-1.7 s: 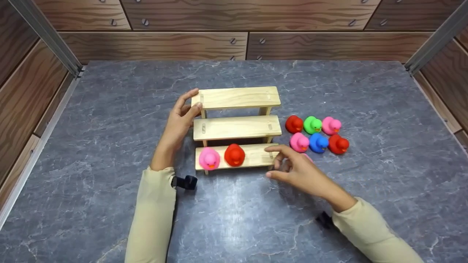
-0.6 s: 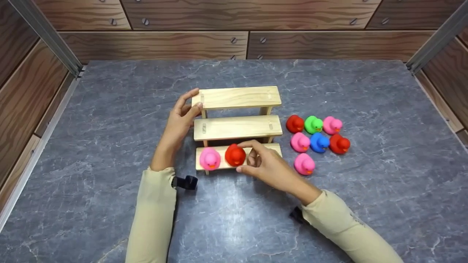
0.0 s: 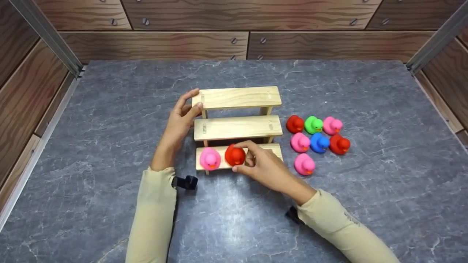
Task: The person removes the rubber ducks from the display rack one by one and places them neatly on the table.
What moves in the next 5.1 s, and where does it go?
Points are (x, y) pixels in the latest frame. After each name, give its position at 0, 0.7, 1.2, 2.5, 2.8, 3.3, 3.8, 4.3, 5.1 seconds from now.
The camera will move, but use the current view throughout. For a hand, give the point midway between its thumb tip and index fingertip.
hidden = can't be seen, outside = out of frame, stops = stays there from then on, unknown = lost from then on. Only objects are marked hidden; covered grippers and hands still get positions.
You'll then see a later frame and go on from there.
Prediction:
red rubber duck: (235, 155) (253, 155) (278, 151) (328, 159) (329, 161) stops
right hand: (239, 161) (258, 162) (284, 158) (332, 166) (333, 167) (333, 167) (333, 168) (336, 165) (293, 161)

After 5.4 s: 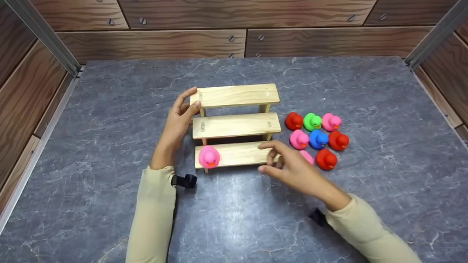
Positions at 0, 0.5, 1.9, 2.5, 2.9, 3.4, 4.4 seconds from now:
pink rubber duck: (209, 157) (209, 157) (209, 157) (211, 155) (230, 152) (262, 151) (325, 153)
right hand: (265, 161) (235, 160) (213, 163) (218, 162) (236, 160) (268, 160) (331, 161)

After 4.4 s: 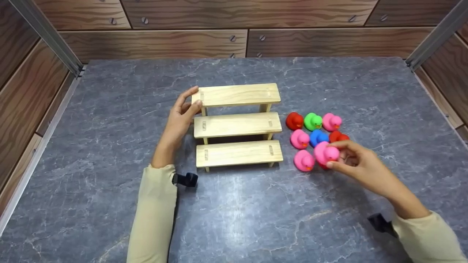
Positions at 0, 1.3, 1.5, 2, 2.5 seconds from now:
pink rubber duck: (326, 153) (350, 161) stops
right hand: (331, 160) (356, 165) (356, 165) (354, 165) (356, 162)

